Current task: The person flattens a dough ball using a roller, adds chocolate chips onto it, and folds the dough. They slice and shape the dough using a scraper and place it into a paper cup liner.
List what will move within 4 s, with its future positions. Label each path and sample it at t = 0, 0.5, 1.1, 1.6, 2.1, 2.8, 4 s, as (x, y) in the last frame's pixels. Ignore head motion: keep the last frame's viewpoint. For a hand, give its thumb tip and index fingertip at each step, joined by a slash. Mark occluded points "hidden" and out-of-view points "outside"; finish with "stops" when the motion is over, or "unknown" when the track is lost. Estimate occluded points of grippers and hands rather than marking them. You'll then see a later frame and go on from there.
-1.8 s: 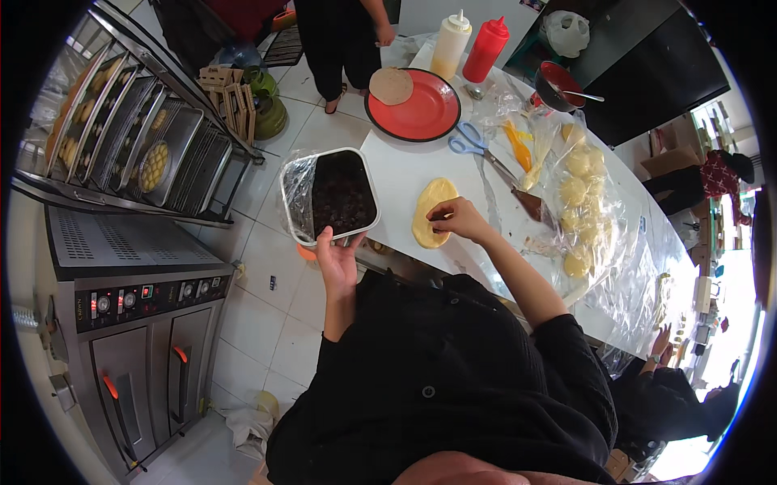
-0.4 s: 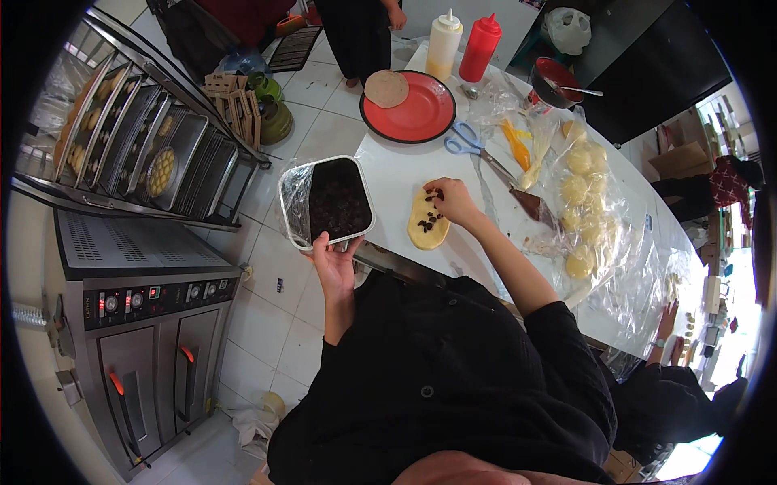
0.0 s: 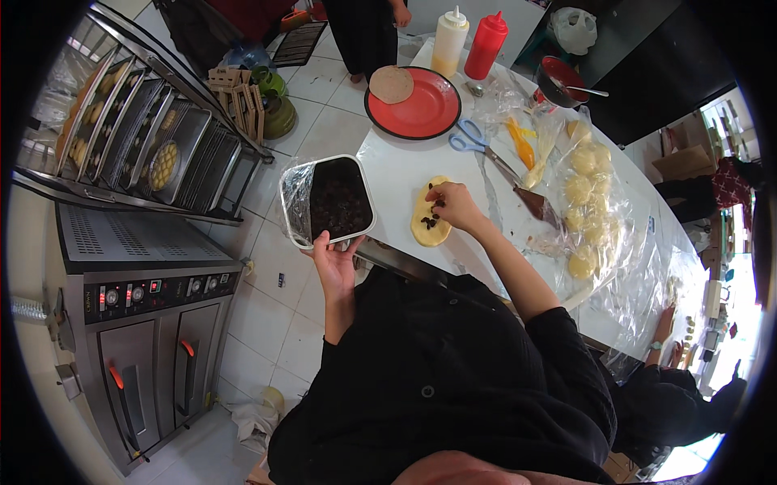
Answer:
square metal container of chocolate chips: (328, 201) (329, 205) (330, 210) (332, 210) (385, 209) (359, 208) (352, 212)
right hand: (440, 203)/(431, 197) (443, 218)/(429, 214) (439, 216)/(436, 212) (461, 207)/(448, 196) (381, 233)/(368, 224) (439, 205)/(437, 196) (447, 187)/(446, 179)

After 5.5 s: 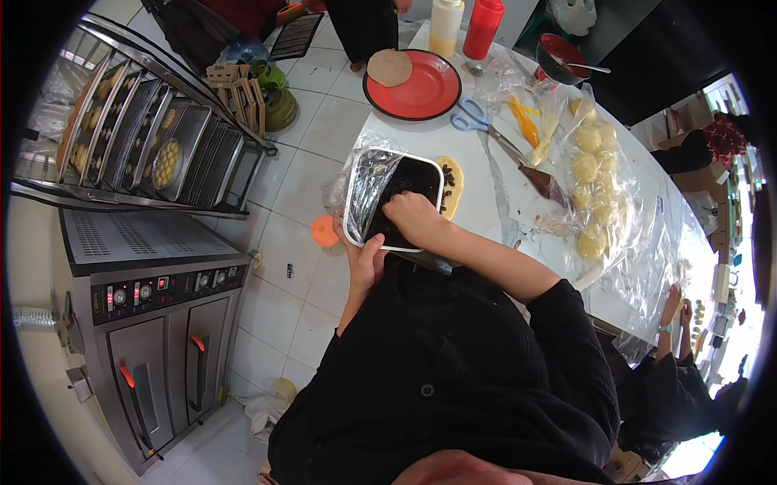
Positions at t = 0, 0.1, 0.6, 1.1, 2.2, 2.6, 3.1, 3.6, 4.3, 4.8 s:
square metal container of chocolate chips: (391, 194) (390, 195) (371, 197) (355, 193) (378, 182) (473, 171) (664, 151) (654, 154) stops
flattened oval dough: (450, 187) (450, 187) (450, 187) (450, 187) (450, 187) (450, 187) (450, 187) (450, 187) (475, 146) (455, 164)
left hand: (378, 236)/(344, 206) (377, 235)/(348, 206) (361, 230)/(345, 207) (343, 224)/(342, 209) (361, 212)/(364, 194) (438, 207)/(420, 166) (399, 148)/(389, 130) (388, 164)/(382, 156) (416, 196)/(409, 190) (421, 193)/(417, 191)
right hand: (400, 218)/(395, 213) (398, 220)/(395, 216) (418, 196)/(415, 188) (439, 205)/(438, 197) (463, 170)/(462, 163) (512, 184)/(511, 168) (669, 174)/(669, 177) (659, 167)/(659, 174) (473, 148)/(464, 136) (432, 182)/(425, 180)

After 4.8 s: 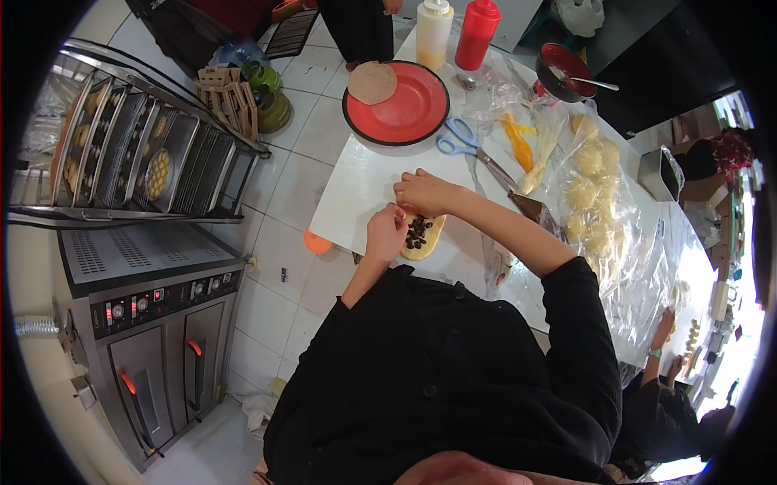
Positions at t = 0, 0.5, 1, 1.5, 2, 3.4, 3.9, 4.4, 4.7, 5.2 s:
flattened oval dough: (420, 230) (423, 228) (433, 215) (432, 219) (430, 225) (431, 226) (431, 226) (432, 228) (430, 226) (433, 220)
left hand: (406, 217)/(402, 215) (401, 226)/(397, 223) (435, 248)/(434, 240) (434, 256)/(436, 248) (430, 200)/(427, 188) (434, 196)/(433, 176) (434, 195)/(433, 177) (432, 195)/(439, 184) (422, 197)/(428, 183) (415, 254)/(428, 238)
right hand: (417, 205)/(411, 203) (422, 203)/(418, 203) (457, 216)/(456, 212) (438, 210)/(440, 203) (445, 208)/(450, 204) (443, 198)/(445, 196) (443, 191)/(446, 192) (460, 224)/(445, 209) (464, 232)/(447, 215) (465, 242)/(446, 221)

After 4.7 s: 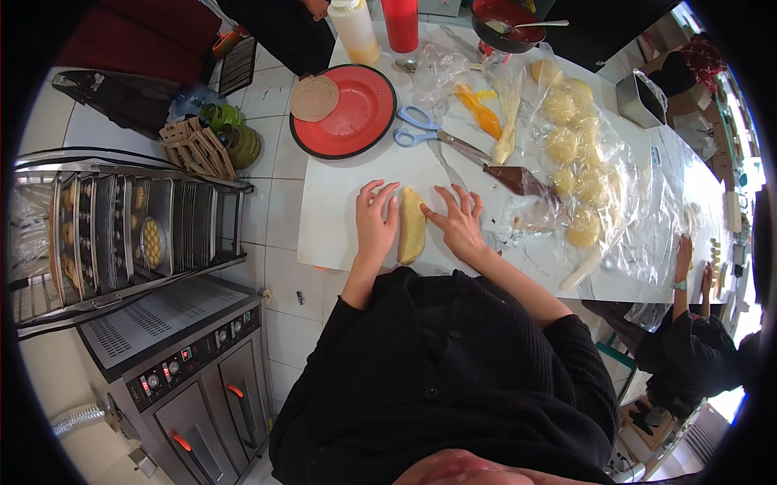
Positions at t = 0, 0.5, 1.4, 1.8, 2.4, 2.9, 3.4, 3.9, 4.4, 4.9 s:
left hand: (395, 198)/(397, 183) (407, 254)/(414, 236) (410, 259)/(413, 243) (400, 269)/(410, 249) (391, 269)/(402, 255) (389, 272)/(404, 258) (389, 264)/(404, 249) (396, 252)/(416, 238) (370, 234)/(393, 211) (360, 232)/(380, 207)
right hand: (449, 219)/(427, 207) (452, 229)/(428, 214) (447, 240)/(424, 230) (443, 248)/(421, 238) unknown

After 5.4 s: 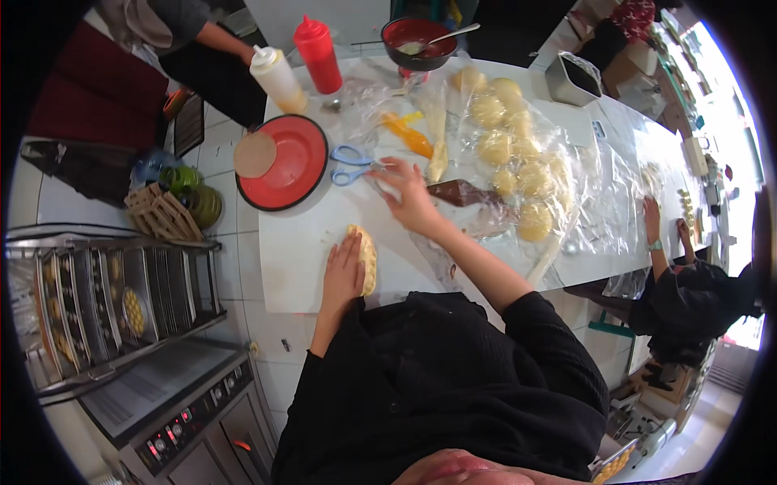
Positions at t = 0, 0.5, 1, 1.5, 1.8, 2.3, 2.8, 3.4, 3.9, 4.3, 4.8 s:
white rolling pin: (545, 261) (545, 261) (570, 239) (594, 287) (606, 303) (393, 265) (349, 224) (354, 242) (359, 276) (369, 319) (359, 253)
left hand: (358, 262)/(357, 234) (376, 269)/(370, 239) (377, 267)/(365, 237) (381, 263)/(372, 230) (370, 271)/(360, 240) (333, 273)/(304, 251) (359, 207)/(349, 178) (352, 225)/(347, 225) (343, 243)/(329, 220) (347, 303)/(350, 289) (344, 215)/(333, 188)
right hand: (388, 196)/(367, 178) (579, 211)/(593, 208) (541, 245)/(545, 248) (565, 277)/(561, 278) (578, 299)/(575, 294) (427, 266)/(433, 246) (387, 210)/(392, 184) (382, 226)/(397, 231) (379, 246)/(386, 217) (402, 290)/(392, 276) (387, 212)/(396, 185)

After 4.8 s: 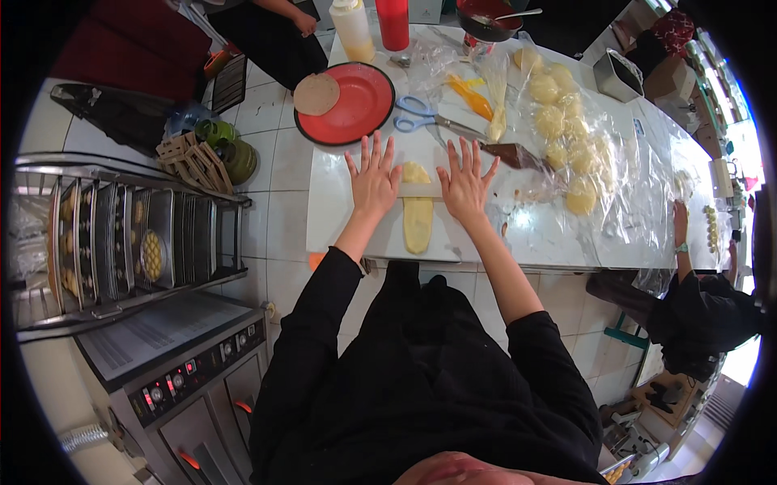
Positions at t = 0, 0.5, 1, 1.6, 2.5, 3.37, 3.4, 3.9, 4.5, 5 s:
white rolling pin: (420, 190) (422, 169) (421, 199) (422, 235) (421, 201) (422, 211) (421, 213) (423, 175) (423, 198) (420, 249)
left hand: (400, 162)/(391, 135) (405, 141)/(402, 137) (408, 174)/(401, 174) (404, 234)/(398, 210) (401, 171)/(394, 158) (408, 203)/(402, 174) (410, 214)/(404, 184) (407, 160)/(401, 143) (405, 170)/(398, 177) (402, 254)/(406, 237)
right hand: (442, 165)/(453, 140) (440, 147)/(452, 138) (434, 182)/(449, 192) (441, 238)/(445, 209) (436, 179)/(448, 184) (439, 201)/(449, 184) (436, 210)/(445, 190) (440, 163)/(458, 148) (439, 175)/(452, 190) (439, 246)/(440, 222)

